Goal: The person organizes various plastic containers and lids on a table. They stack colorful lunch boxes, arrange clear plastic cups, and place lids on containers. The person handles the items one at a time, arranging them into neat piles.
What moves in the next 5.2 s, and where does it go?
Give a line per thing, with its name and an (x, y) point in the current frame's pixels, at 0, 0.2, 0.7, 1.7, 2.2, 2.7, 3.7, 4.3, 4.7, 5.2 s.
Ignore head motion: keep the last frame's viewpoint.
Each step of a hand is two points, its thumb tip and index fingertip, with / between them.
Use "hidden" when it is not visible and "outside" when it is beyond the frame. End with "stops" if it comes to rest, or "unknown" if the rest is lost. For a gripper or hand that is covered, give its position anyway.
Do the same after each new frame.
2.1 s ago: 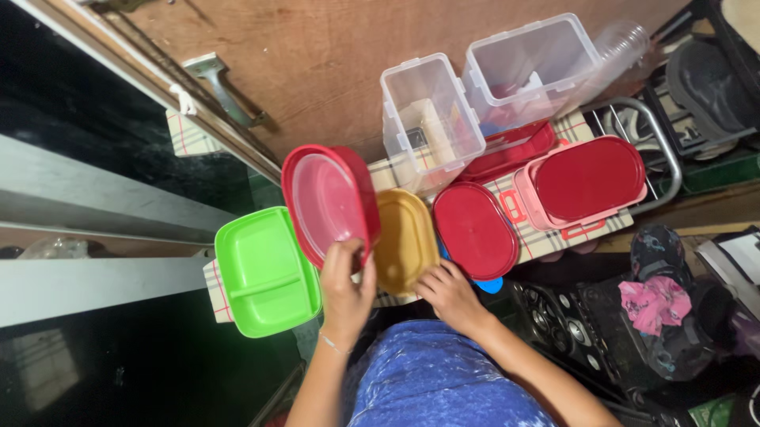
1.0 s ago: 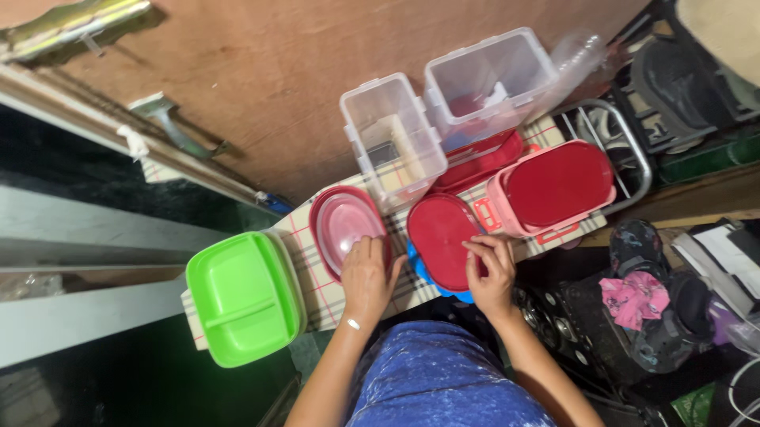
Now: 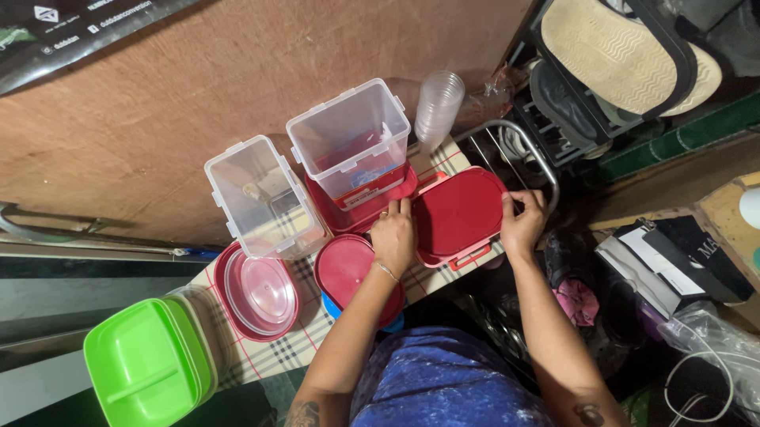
dark red oval lid: (460, 212) (464, 208) (368, 282) (358, 296) stops
pink divided lunch box: (432, 255) (432, 255) (432, 255) (458, 217) (415, 257) (237, 227) (201, 239) stops
green divided lunch box: (145, 363) (145, 363) (145, 363) (145, 363) (145, 363) (145, 363) (145, 363) (109, 374) (134, 268) (242, 200)
left hand: (408, 217)/(404, 201) (411, 217)/(406, 213) (353, 315)/(352, 325) (341, 303)/(336, 306) (284, 343)/(259, 320) (187, 277)/(179, 238) (96, 369)/(73, 354) (61, 425)/(53, 417) (60, 362)/(30, 325) (183, 276)/(150, 240)
right hand: (504, 194)/(510, 196) (515, 181)/(518, 180) (368, 263)/(371, 229) (434, 264)/(439, 246) (389, 340)/(376, 342) (301, 303)/(273, 299) (209, 375)/(197, 353) (161, 426)/(137, 375) (187, 371)/(187, 298) (285, 275)/(300, 202)

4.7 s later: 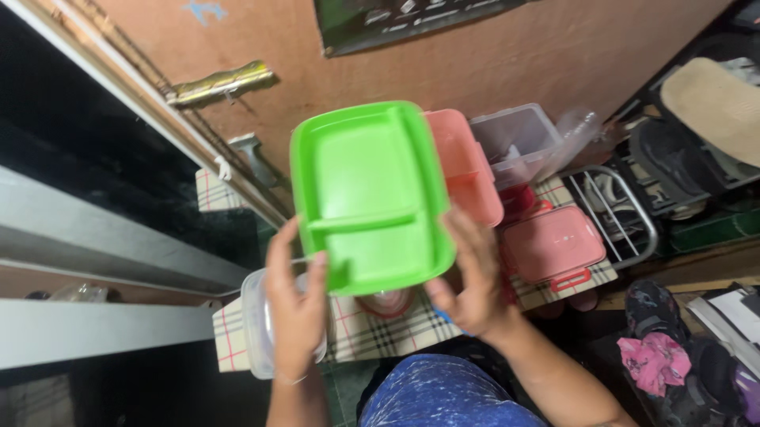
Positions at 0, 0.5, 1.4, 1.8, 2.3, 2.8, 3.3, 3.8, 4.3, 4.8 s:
green divided lunch box: (370, 197) (450, 164) (455, 156) stops
clear square lid: (267, 320) (267, 320) (267, 320) (278, 313) (305, 312) (470, 302) (477, 283) stops
left hand: (323, 253)/(300, 220) (420, 207)/(393, 176) (352, 234)/(321, 205) (246, 314)/(217, 313) (265, 335)/(260, 337) (440, 319)/(433, 308) (452, 303)/(428, 273) (322, 302)/(312, 291) (267, 320)/(257, 319) (263, 333)/(264, 313)
right hand: (430, 279)/(449, 216) (502, 223)/(522, 168) (452, 277)/(480, 242) (332, 341)/(323, 307) (345, 327)/(345, 305) (505, 313)/(511, 294) (502, 293)/(519, 267) (405, 332)/(396, 319) (327, 332)/(337, 308) (343, 331)/(338, 313)

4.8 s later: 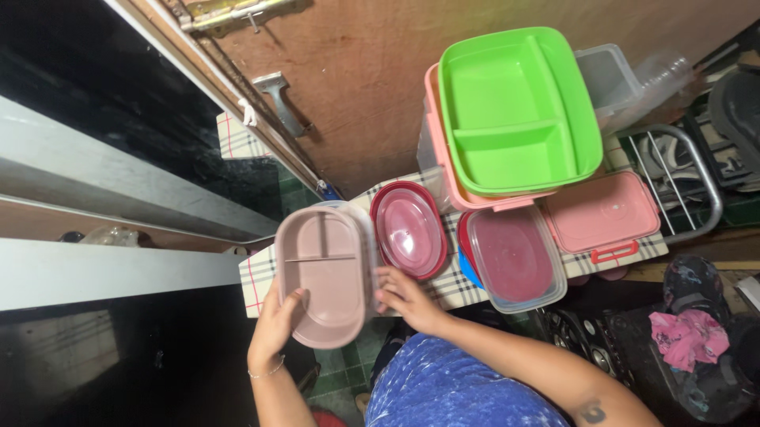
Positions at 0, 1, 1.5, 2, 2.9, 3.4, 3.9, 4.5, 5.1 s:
beige oval divided lunch box: (322, 276) (505, 302) (559, 298) (721, 194) (550, 95) (560, 89) stops
clear oval lid: (366, 251) (527, 238) (516, 221) (521, 229) (529, 243) stops
pink lid with red clips: (600, 212) (600, 212) (600, 212) (600, 212) (600, 212) (600, 212) (597, 211) (596, 227) (637, 253)
left hand: (299, 290)/(300, 270) (473, 286)/(461, 269) (517, 287)/(509, 258) (639, 208)/(633, 137) (486, 107)/(453, 71) (478, 151)/(445, 108) (597, 246)/(597, 233) (601, 225)/(577, 218) (626, 246)/(598, 203)
right hand: (378, 294)/(372, 275) (563, 260)/(558, 252) (592, 264)/(588, 244) outside/(751, 216) (624, 135)/(611, 93) (687, 143)/(656, 94) (653, 197)/(659, 184) (630, 251)/(640, 247) (684, 244)/(672, 243)

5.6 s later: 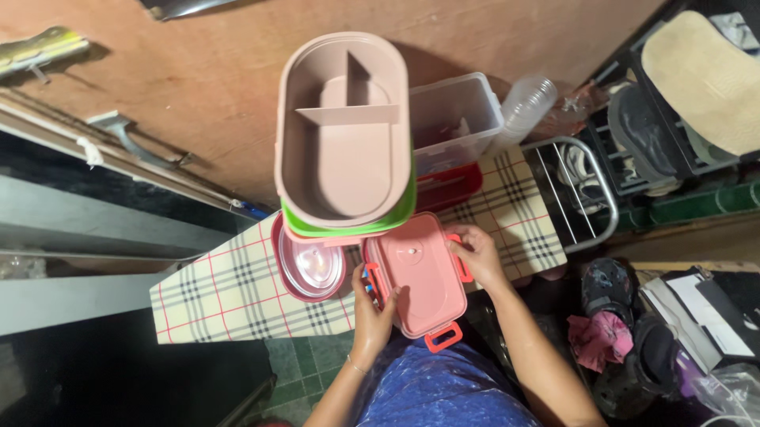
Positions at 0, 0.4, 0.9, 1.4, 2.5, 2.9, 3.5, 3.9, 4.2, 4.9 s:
red oval container with clear insert: (312, 259) (312, 259) (312, 259) (312, 259) (312, 259) (300, 252) (391, 281) (523, 224) (538, 209) (543, 219)
blue lid: (369, 286) (367, 278) hidden hidden (476, 231) stops
pink lid with red clips: (418, 275) (422, 278) (455, 284) (518, 239) (523, 267) stops
left hand: (398, 290)/(362, 261) (396, 289)/(350, 264) (431, 295)/(413, 268) (495, 243)/(481, 224) (283, 283)/(290, 291) (279, 248)/(275, 234) (370, 294)/(359, 264) (496, 247)/(472, 206) (516, 234)/(488, 197) (558, 156)/(507, 123)
right hand: (448, 244)/(450, 229) (447, 274)/(446, 245) (475, 277)/(476, 260) (541, 235)/(541, 221) (391, 269)/(394, 247) (330, 269)/(344, 244) (421, 287)/(428, 262) (547, 236)/(554, 217) (559, 216)/(560, 205) (548, 160)/(554, 136)

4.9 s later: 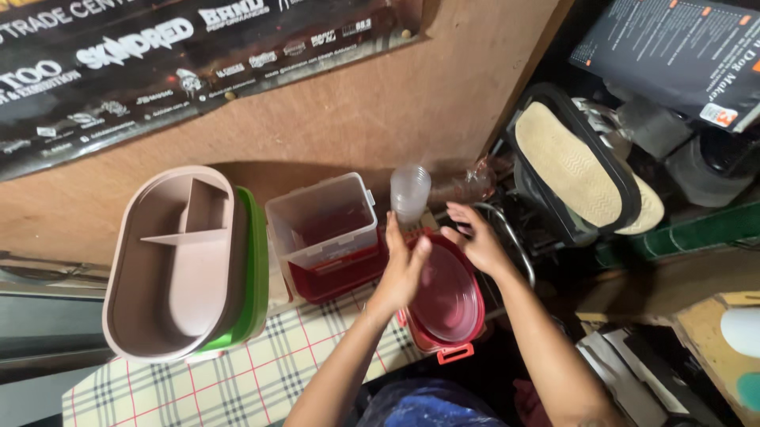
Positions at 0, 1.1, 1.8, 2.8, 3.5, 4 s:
stack of clear plastic cups: (410, 195) (441, 208) (339, 375) (235, 420) stops
clear plastic cup: hidden hidden hidden hidden (310, 352) (296, 335)
left hand: (426, 239)/(389, 209) (448, 254)/(400, 194) outside/(271, 373) outside/(186, 416) outside/(197, 402) outside/(200, 393)
right hand: (446, 232)/(451, 208) (443, 221)/(440, 186) (313, 402)/(331, 351) outside/(238, 390) (291, 371)/(310, 333) (279, 354)/(304, 315)

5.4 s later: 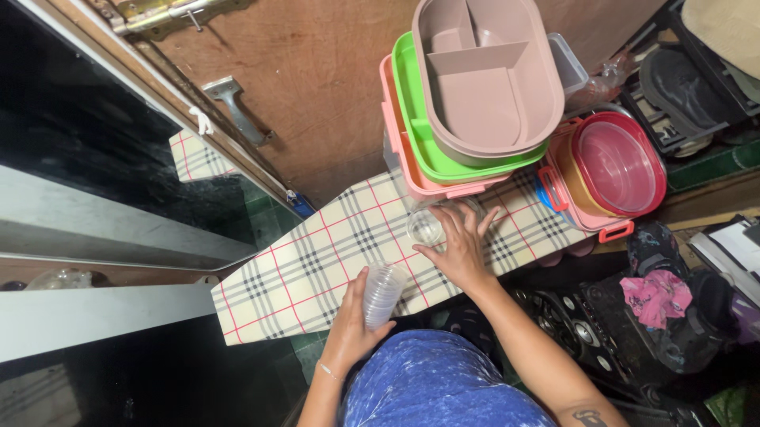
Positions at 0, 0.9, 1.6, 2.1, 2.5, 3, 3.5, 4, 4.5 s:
stack of clear plastic cups: (382, 294) (401, 273) (337, 286) (338, 269) (343, 260) (348, 259) (327, 266) (317, 281) (327, 279)
clear plastic cup: hidden hidden (358, 204) (368, 179) (374, 177) stops
clear plastic cup: hidden hidden hidden hidden hidden hidden (351, 196) (339, 199) (331, 202)
left hand: (394, 326)/(363, 264) (403, 308)/(382, 246) (356, 308)/(315, 260) (357, 292)/(313, 245) (363, 283)/(318, 236) (363, 278)/(328, 237) (350, 283)/(303, 249) (346, 290)/(291, 264) (353, 292)/(303, 261)
right hand: (414, 249)/(432, 207) (402, 282)/(398, 240) (355, 225)/(351, 181) (369, 196)/(365, 153) (348, 212)/(347, 174) (345, 272)/(334, 228) (340, 216)/(335, 176) (342, 222)/(322, 187) (326, 221)/(314, 176)

